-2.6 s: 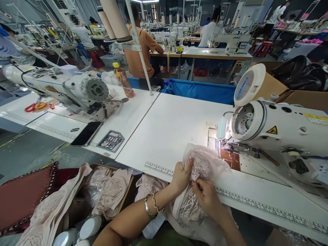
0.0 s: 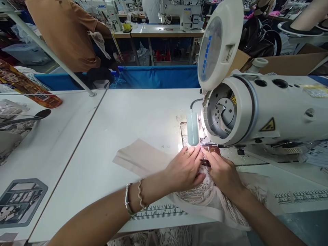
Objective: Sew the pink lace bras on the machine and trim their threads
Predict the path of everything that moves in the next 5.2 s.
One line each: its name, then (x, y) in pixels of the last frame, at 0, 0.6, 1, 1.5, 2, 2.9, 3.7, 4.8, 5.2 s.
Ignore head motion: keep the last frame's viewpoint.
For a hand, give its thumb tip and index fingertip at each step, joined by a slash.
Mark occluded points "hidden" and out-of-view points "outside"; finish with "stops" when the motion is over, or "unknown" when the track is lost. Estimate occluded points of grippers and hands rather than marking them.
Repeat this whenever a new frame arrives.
pink lace bra: (211, 191) (213, 191) (213, 191) (208, 177) (206, 179) (207, 172) (207, 166) (206, 162) (204, 157)
black thread snips: (206, 163) (204, 161) (210, 163) (202, 153) (219, 185) (214, 163) (215, 160) (218, 163) (214, 158)
left hand: (205, 173)/(203, 153) (205, 171)/(200, 149) (200, 175)/(205, 163) (190, 157)/(196, 159) unknown
right hand: (212, 158)/(201, 149) (213, 158)/(200, 147) (217, 160)/(204, 152) (209, 152)/(202, 151) (214, 175)/(220, 185) (221, 161)/(201, 149) (219, 155)/(202, 151) (228, 158)/(205, 151) (221, 157)/(202, 149)

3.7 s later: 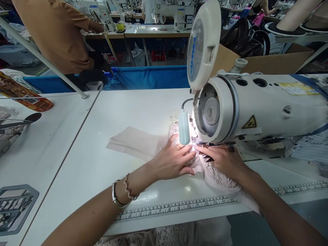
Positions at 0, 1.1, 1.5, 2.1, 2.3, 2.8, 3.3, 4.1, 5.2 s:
pink lace bra: (201, 164) (200, 160) (198, 156) (196, 154) (196, 155) (195, 155) (200, 157) (195, 159) (186, 152)
black thread snips: (209, 159) (212, 161) (209, 156) (211, 158) (211, 158) (208, 150) (210, 156) (208, 159) (211, 166)
left hand: (197, 174)/(195, 153) (198, 170)/(194, 152) (194, 161)/(192, 146) (182, 148)/(186, 151) (181, 147)/(186, 150) (181, 144)/(185, 147) (196, 165)/(195, 148) (185, 153)/(193, 150) (196, 160)/(193, 158)
right hand: (212, 153)/(196, 150) (221, 156)/(200, 150) (215, 155)/(197, 148) (216, 157)/(198, 148) (213, 156)/(202, 149) (205, 150)/(207, 147) (214, 153)/(201, 147) (211, 154)/(196, 146) (214, 155)/(197, 154)

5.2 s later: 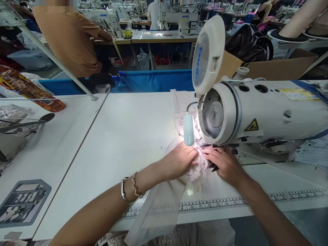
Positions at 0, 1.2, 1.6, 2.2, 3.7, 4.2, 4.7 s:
pink lace bra: (190, 154) (177, 139) (176, 139) (177, 136) (173, 127) (172, 126) (173, 130)
black thread snips: (214, 167) (212, 168) (211, 168) (212, 167) hidden hidden (215, 150)
left hand: (199, 162)/(196, 160) (193, 152)/(191, 154) (192, 153)/(193, 154) (193, 155)/(192, 157) (191, 148)/(188, 147) (192, 148)/(186, 149) (164, 136)/(166, 133)

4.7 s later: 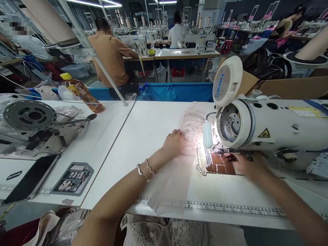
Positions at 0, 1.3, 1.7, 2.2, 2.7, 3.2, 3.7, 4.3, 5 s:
pink lace bra: (190, 135) outside outside outside outside outside outside outside outside
black thread snips: (230, 157) outside outside outside outside outside outside outside outside
left hand: (182, 140)/(183, 138) outside outside outside outside outside outside outside outside
right hand: (233, 148)/(230, 154) outside outside outside outside outside outside outside outside

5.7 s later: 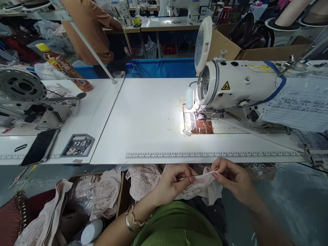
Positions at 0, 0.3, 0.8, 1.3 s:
black thread snips: (229, 176) (228, 177) (239, 171) (223, 175)
left hand: (196, 178)/(187, 184) (203, 183)/(197, 176) (211, 173)/(208, 177) (209, 174)/(207, 179)
right hand: (214, 169)/(221, 179) (214, 171)/(219, 173) (227, 167)/(221, 175) (208, 168)/(206, 170)

